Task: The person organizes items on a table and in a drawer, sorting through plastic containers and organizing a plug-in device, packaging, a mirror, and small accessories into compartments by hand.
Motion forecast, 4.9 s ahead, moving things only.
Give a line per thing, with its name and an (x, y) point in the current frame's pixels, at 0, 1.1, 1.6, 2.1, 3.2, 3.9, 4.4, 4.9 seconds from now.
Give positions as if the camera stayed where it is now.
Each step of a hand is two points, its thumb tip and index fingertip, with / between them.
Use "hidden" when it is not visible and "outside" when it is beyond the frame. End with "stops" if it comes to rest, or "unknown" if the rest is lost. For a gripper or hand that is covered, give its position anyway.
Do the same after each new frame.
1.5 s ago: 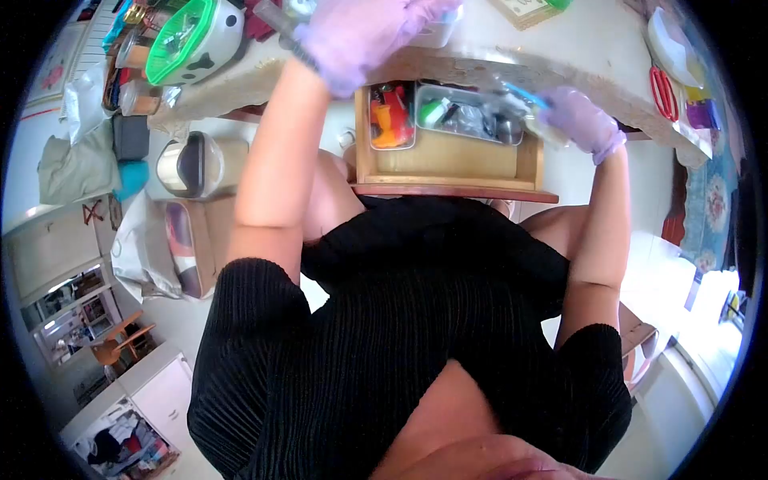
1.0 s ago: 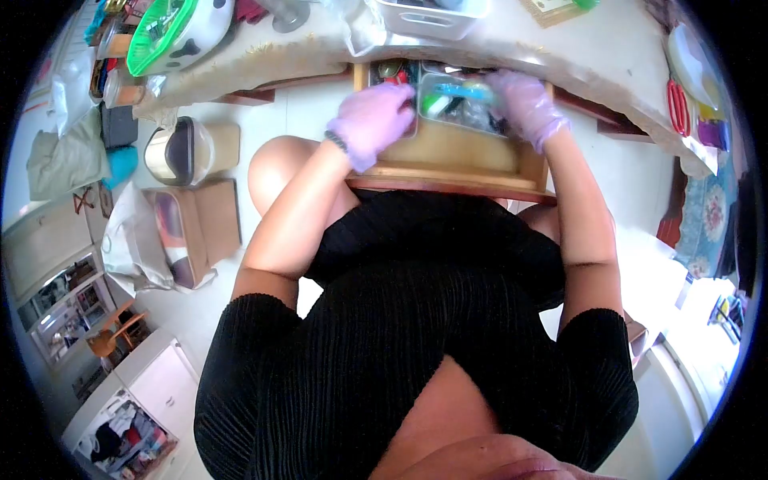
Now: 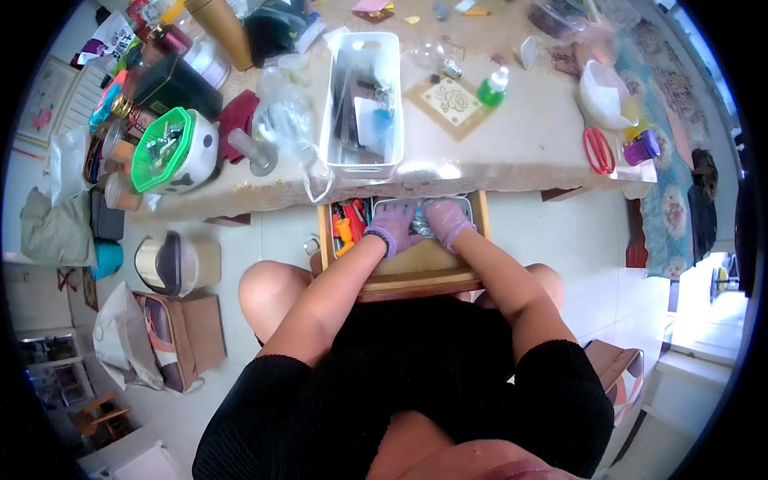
white rectangular bin of dark items: (364, 103) (364, 103) (412, 149) (433, 291) (425, 248) (420, 259) (421, 259) (431, 253)
left hand: (419, 239)/(413, 202) (313, 154)/(314, 139) (326, 191)/(342, 137) (363, 301)/(379, 270) (368, 258)/(366, 256) (377, 255)/(373, 257) (377, 255)/(376, 253) (408, 262)/(407, 247)
right hand: (437, 216)/(433, 212) (402, 98)/(390, 92) (465, 184)/(452, 170) (503, 295)/(525, 255) (477, 246)/(478, 244) (471, 234)/(472, 233) (468, 239)/(470, 235) (536, 93)/(541, 88)

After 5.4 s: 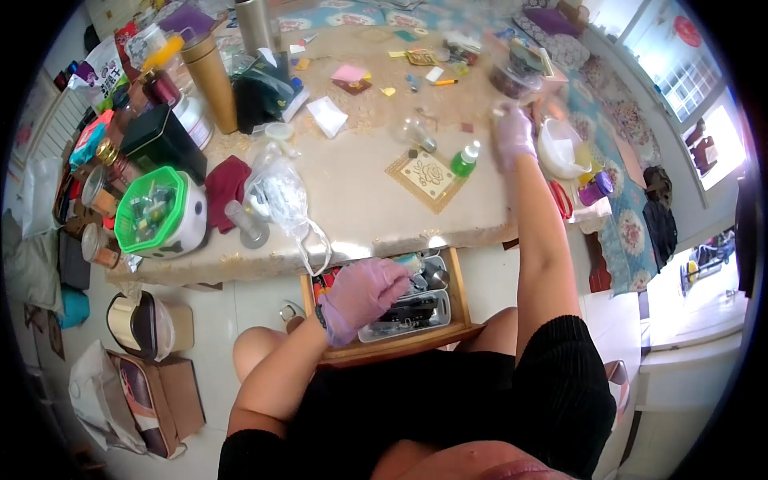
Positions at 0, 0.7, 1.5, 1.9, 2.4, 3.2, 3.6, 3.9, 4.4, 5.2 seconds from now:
small white-framed mirror: (500, 113) (374, 266) (373, 203) (377, 194) (334, 217) (400, 190) (419, 189) (409, 192) (414, 200) (399, 200)
white round mirror base: hidden hidden hidden hidden (400, 141) (444, 300) (470, 295) (470, 303) (470, 308) (452, 232)
left hand: (407, 284)/(408, 276) (341, 247)/(374, 232) (346, 192)/(376, 182) (356, 185)/(382, 177) (355, 243)/(355, 210) (400, 206)/(395, 168) (421, 209)/(411, 166) (413, 211)/(402, 170) (419, 220)/(406, 177) (409, 219)/(396, 170)
right hand: (499, 120)/(502, 103) (490, 87)/(482, 69) (476, 48)/(470, 42) (490, 8)/(493, 5) (450, 123)/(444, 122) (456, 229)/(450, 232) (474, 229)/(467, 231) (466, 237)/(461, 237) (465, 239)/(457, 237) (449, 206)/(436, 185)

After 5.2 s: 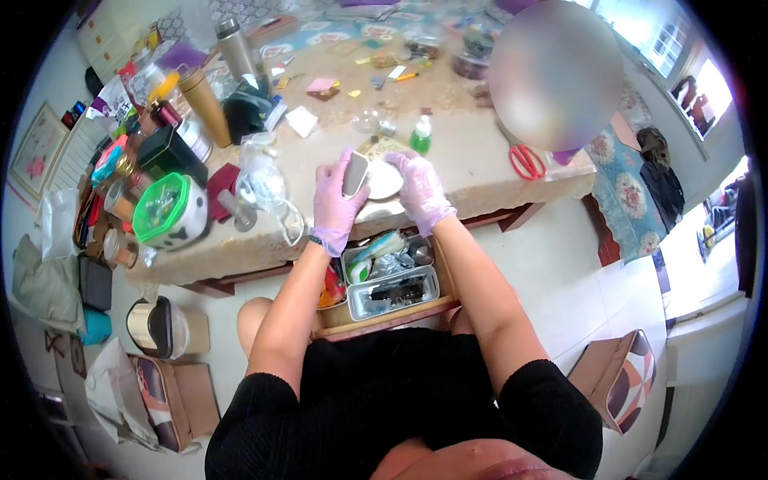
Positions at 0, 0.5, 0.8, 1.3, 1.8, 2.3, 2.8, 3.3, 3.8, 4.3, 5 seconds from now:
small white-framed mirror: (355, 173) (331, 179) (335, 178) (340, 175) (345, 173) (345, 173) (345, 173) (345, 173) (345, 173) (353, 167) (373, 170)
white round mirror base: (383, 180) (378, 197) (378, 197) (378, 197) (378, 197) (378, 197) (378, 197) (378, 197) (378, 197) (370, 174) (391, 200)
left hand: (367, 189)/(348, 148) (345, 173)/(328, 146) (352, 173)/(340, 148) (365, 175)/(348, 145) (359, 332)/(354, 325) (360, 345)/(353, 331) (378, 341)/(377, 322) (373, 327)/(381, 318) (376, 313)/(384, 301) (356, 183)/(340, 153) (377, 182)/(378, 172)
right hand: (406, 175)/(390, 159) (414, 176)/(408, 164) (407, 177)/(405, 170) (394, 192)/(393, 185) (410, 331)/(417, 318) (409, 337)/(414, 323) (395, 380)/(399, 369) (435, 211)/(430, 208) (435, 167)/(435, 149) (374, 190)/(384, 147) (385, 175)/(382, 151)

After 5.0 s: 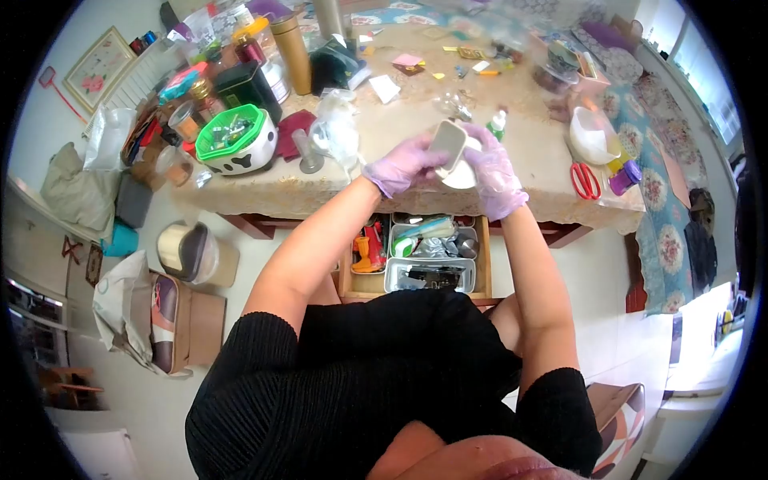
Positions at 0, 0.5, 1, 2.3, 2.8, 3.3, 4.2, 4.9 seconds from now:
small white-framed mirror: (448, 145) (384, 19) (409, 40) (409, 40) (409, 40) (409, 40) (409, 40) hidden
white round mirror base: (460, 175) (405, 31) (421, 46) (421, 46) (421, 46) (421, 46) (421, 46) hidden
pink plastic packet: (407, 59) (407, 59) (408, 59) (476, 176) (469, 181) (456, 197) (433, 33) hidden
dark red packet with gold emblem: (409, 70) (409, 70) (409, 70) (409, 70) (409, 70) (409, 70) (404, 66) (381, 50)
left hand: (449, 157)/(450, 150) (394, 36)/(390, 36) (417, 40)/(404, 40) (459, 179)/(459, 169) (452, 184)/(455, 181) (422, 159)/(422, 158) (410, 172)/(413, 168) (394, 150)/(399, 149)
right hand: (459, 152)/(459, 131) (508, 195)/(505, 184) (507, 202)/(510, 179) (493, 187)/(485, 176) (512, 184)/(494, 179) (473, 198)/(466, 189) (409, 67)/(418, 65) (383, 50)/(389, 63)

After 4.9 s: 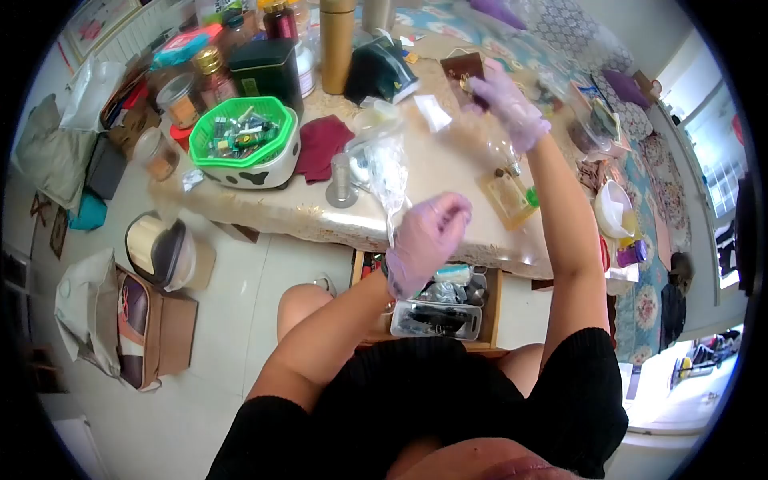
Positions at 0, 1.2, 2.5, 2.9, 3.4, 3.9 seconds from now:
dark red packet with gold emblem: (466, 80) (439, 189) (450, 183) (452, 186) (444, 184) (473, 204)
left hand: (465, 217)/(470, 215) (441, 179)/(449, 176) (456, 192)/(459, 185) (443, 178)/(456, 184) (450, 187)/(452, 184) (447, 189)/(444, 188)
right hand: (468, 82)/(468, 98) (457, 190)/(449, 197) (465, 189)/(459, 198) (479, 192)/(478, 185) (480, 187)/(474, 185) (475, 219)/(476, 204)

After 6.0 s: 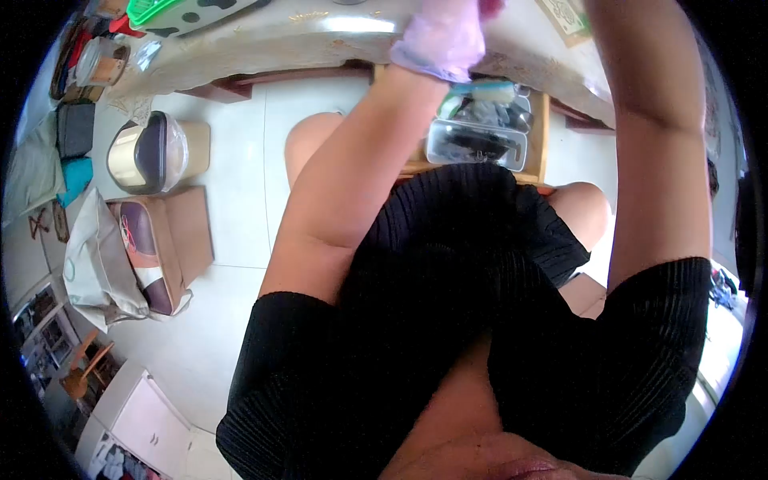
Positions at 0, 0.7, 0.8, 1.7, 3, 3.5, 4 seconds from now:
thin white strip: hidden hidden hidden hidden (553, 81) outside outside

